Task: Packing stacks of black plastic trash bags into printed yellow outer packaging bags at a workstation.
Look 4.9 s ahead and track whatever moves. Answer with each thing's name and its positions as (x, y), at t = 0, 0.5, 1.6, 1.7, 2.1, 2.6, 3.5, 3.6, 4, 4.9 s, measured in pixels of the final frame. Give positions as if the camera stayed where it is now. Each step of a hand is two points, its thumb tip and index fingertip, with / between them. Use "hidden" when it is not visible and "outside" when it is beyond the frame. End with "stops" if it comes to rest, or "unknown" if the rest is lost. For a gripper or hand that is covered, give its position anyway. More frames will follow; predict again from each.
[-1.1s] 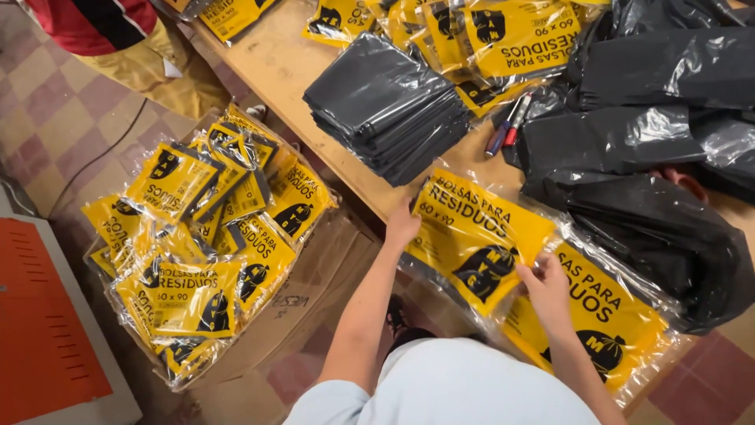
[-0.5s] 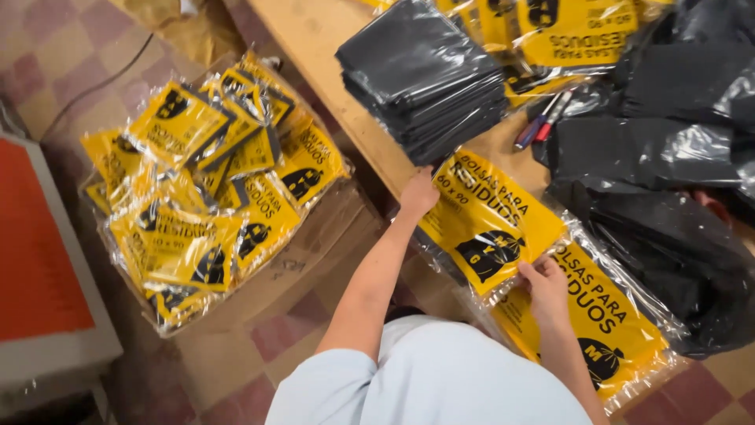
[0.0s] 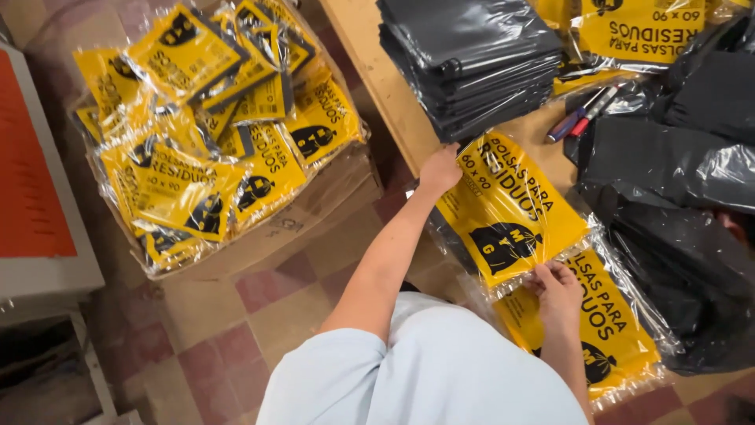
small stack of yellow trash bag packs: (507, 216) (505, 212) (490, 201) (510, 211) (510, 211) (510, 211) (510, 211) (510, 211) (493, 212) (473, 208)
thick stack of yellow trash bag packs: (584, 328) (584, 328) (567, 320) (573, 323) (601, 325) (621, 342) (641, 351) (637, 354) (629, 362) (629, 362)
left hand: (457, 167)/(459, 147) (451, 163)/(461, 152) (455, 168)/(454, 146) (484, 199)/(493, 179) (560, 375)/(602, 369) (612, 341)/(600, 319) (605, 315)/(598, 322) (613, 331)/(612, 339) (486, 188)/(476, 175) (451, 191)/(428, 178)
right hand: (539, 266)/(543, 268) (534, 264)/(537, 267) (612, 393)/(633, 398) (617, 398)/(640, 407) (623, 371)/(626, 373) (605, 361)/(609, 364) (623, 375)/(652, 385) (627, 376)/(650, 380) (612, 332)/(628, 324) (521, 232)/(524, 230)

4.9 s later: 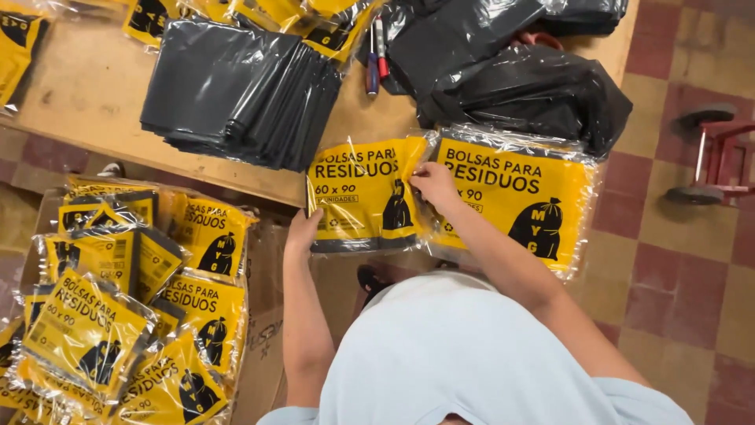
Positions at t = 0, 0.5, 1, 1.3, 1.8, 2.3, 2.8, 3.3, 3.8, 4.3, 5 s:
small stack of yellow trash bag packs: (366, 195) (456, 191) (514, 200) (514, 190) (507, 190) (503, 186) (504, 184) (512, 190) (524, 196) (514, 190) (504, 185)
left hand: (329, 205)/(311, 209) (386, 208)/(379, 199) (449, 193)/(427, 186) (452, 191)/(444, 185) (450, 183)/(436, 180) (451, 186)/(437, 174) (455, 188)/(444, 183) (463, 190)/(451, 188) (480, 198)/(465, 186) (460, 185)/(441, 176) (456, 185)/(436, 170)
right hand: (411, 178)/(413, 174) (529, 192)/(534, 178) (573, 193)/(576, 199) (558, 207)/(558, 203) (564, 206)/(560, 194) (531, 206)/(546, 192) (531, 204)/(541, 190) (540, 213)/(550, 199) (548, 217)/(558, 214) (534, 202)/(552, 190) (518, 203)/(544, 190)

